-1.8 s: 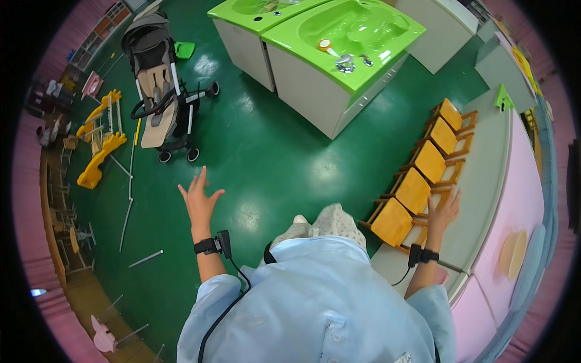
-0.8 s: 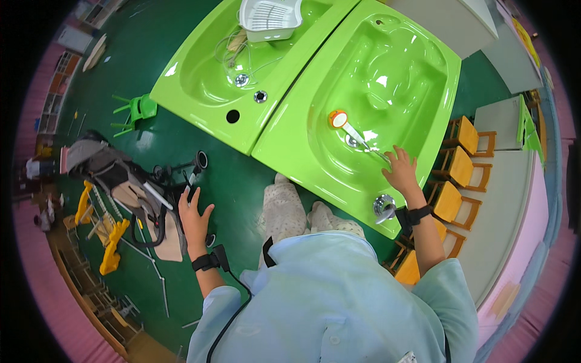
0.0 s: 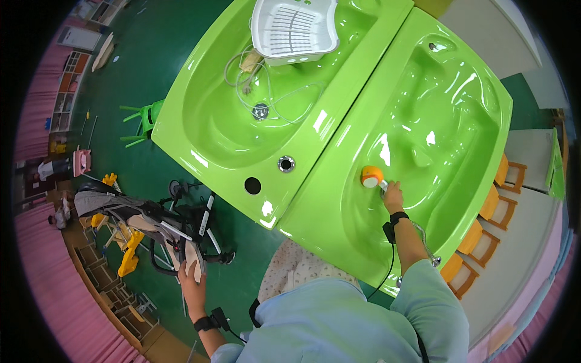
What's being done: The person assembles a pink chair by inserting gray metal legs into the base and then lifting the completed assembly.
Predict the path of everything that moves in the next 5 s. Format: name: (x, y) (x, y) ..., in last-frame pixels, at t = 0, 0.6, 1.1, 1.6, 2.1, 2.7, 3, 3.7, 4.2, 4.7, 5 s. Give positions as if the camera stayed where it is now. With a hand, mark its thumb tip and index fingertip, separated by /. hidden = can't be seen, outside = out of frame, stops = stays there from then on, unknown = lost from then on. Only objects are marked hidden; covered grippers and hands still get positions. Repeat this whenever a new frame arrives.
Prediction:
orange duck shower head: (371, 177) (506, 282) (470, 286) (451, 264) (439, 255) (437, 276) stops
gray and beige stroller: (147, 222) (147, 222) (147, 222) (147, 222) (147, 222) (147, 222) (147, 222) (147, 222) (150, 211) (165, 242) (165, 242)
left hand: (202, 273)/(194, 259) (214, 196)/(215, 179) (223, 202)/(225, 184) (220, 222)/(221, 206) (212, 246)/(209, 230) (187, 275)/(170, 262) (177, 286)/(159, 277) (137, 268)/(127, 266) (130, 255)/(125, 257) (89, 232)/(85, 234) (85, 233)/(83, 236)
right hand: (387, 192)/(391, 183) (482, 285)/(484, 283) (462, 269)/(470, 267) (436, 253)/(445, 248) (425, 254)/(441, 248) (323, 261)/(324, 234) (219, 232)/(191, 206) (109, 172)/(98, 168) (98, 177)/(98, 177) (94, 157)/(94, 163) (90, 161)/(91, 166)

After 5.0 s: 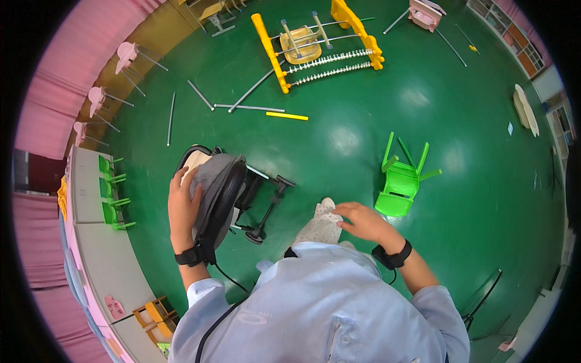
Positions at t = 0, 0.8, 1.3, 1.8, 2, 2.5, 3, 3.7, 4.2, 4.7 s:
left hand: (200, 185)/(197, 168) (205, 121)/(198, 112) (170, 123)/(165, 119) (153, 95)/(151, 91) (158, 72)/(158, 66) (202, 21)/(206, 15) outside outside outside outside

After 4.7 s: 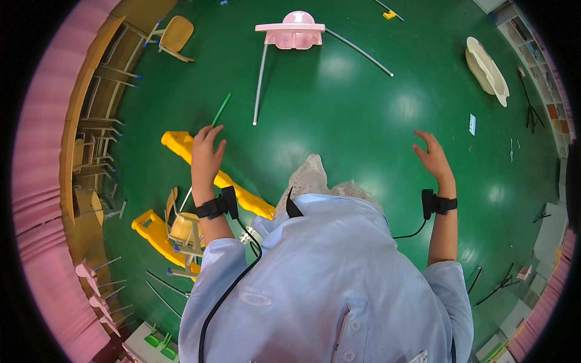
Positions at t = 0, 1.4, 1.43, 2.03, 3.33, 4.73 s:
pink high chair seat: (293, 33) (301, 28) (302, 27) (308, 26) stops
left hand: (224, 139)/(222, 124) (299, 42)/(306, 32) (300, 40)/(306, 32) (302, 29)/(304, 23) (306, 7)/(306, 3) (307, 12)/(305, 6)
right hand: (416, 146)/(417, 133) (389, 74)/(391, 73) (388, 73)/(390, 72) (379, 78)/(383, 73) (379, 88)/(384, 91) (381, 84)/(383, 88)

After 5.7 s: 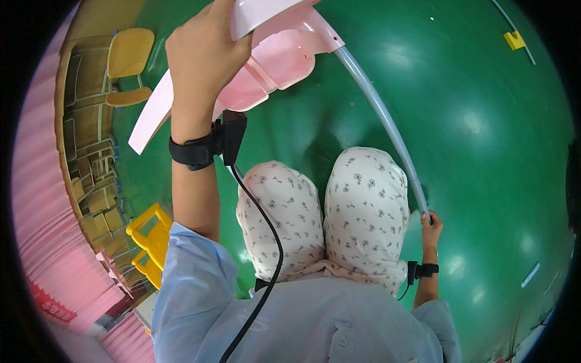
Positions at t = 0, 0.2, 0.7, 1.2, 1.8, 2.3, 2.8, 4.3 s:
pink high chair seat: (263, 54) (257, 56) (261, 53) (265, 52) (267, 51) (273, 50) (255, 44) (235, 29)
gray metal chair leg: (398, 141) (396, 139) (399, 138) (390, 138) (391, 137) (392, 140) (392, 129) (388, 101)
left hand: (244, 26)/(232, 6) (244, 26)/(232, 4) (250, 24)/(237, 2) (248, 26)/(232, 9) (250, 22)/(234, 3) (251, 23)/(237, 7) outside outside
right hand: (424, 212)/(423, 215) (424, 212)/(421, 219) (421, 206)/(423, 206) (405, 208)/(410, 214) (405, 195)/(415, 196) (403, 202)/(406, 204) (412, 205)/(421, 206) (404, 157)/(410, 159)

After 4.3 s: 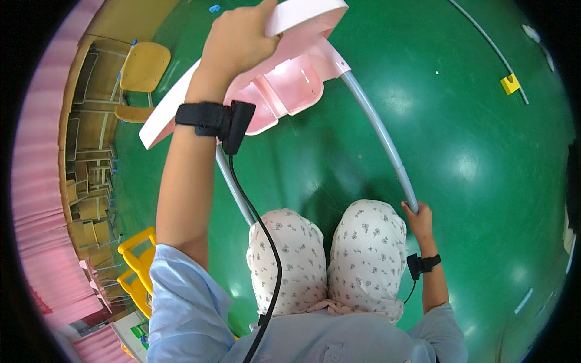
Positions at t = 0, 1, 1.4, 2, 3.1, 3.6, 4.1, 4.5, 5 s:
pink high chair seat: (272, 77) (273, 68) (268, 67) (269, 71) (121, 252) outside outside outside outside
gray metal chair leg: (390, 152) (382, 164) (382, 166) (396, 178) (210, 313) outside outside outside outside
left hand: (276, 36)/(268, 20) (269, 42)/(260, 20) (269, 33)/(262, 14) (261, 42)/(271, 23) (150, 304)/(133, 286) outside outside outside outside
right hand: (403, 205)/(408, 206) (398, 226)/(407, 229) (401, 234)/(410, 237) (412, 224)/(409, 215) (530, 148)/(504, 146) (128, 324)/(136, 313) outside outside/(153, 360) outside

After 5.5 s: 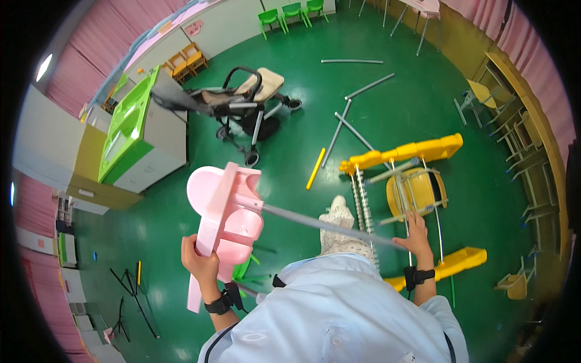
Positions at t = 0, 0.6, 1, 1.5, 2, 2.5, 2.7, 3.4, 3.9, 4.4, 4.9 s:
pink high chair seat: (225, 216) (317, 58) (327, 30) outside (330, 0) (325, 26) (322, 33) (317, 54) (313, 56) (315, 48) (318, 46)
gray metal chair leg: (331, 228) (366, 110) (359, 60) (337, 15) (341, 16) (332, 38) (328, 45) (321, 68) (312, 71) (308, 67) (312, 70)
left hand: (208, 246)/(202, 240) (288, 56)/(287, 49) (308, 19)/(310, 13) outside (305, 2)/outside (295, 30)/(296, 26) (292, 37)/(293, 34) (282, 61)/(282, 60) (287, 57)/(287, 59) (296, 50)/(301, 50) (298, 52)/(301, 52)
right hand: (396, 240)/(407, 215) (370, 163)/(372, 172) (364, 106)/(368, 110) (346, 48)/(348, 51) (343, 33)/(346, 37) (333, 45)/(336, 49) (328, 51)/(332, 54) (317, 68)/(321, 71) (309, 72)/(310, 76) (327, 77)/(329, 80) (354, 100)/(354, 104)

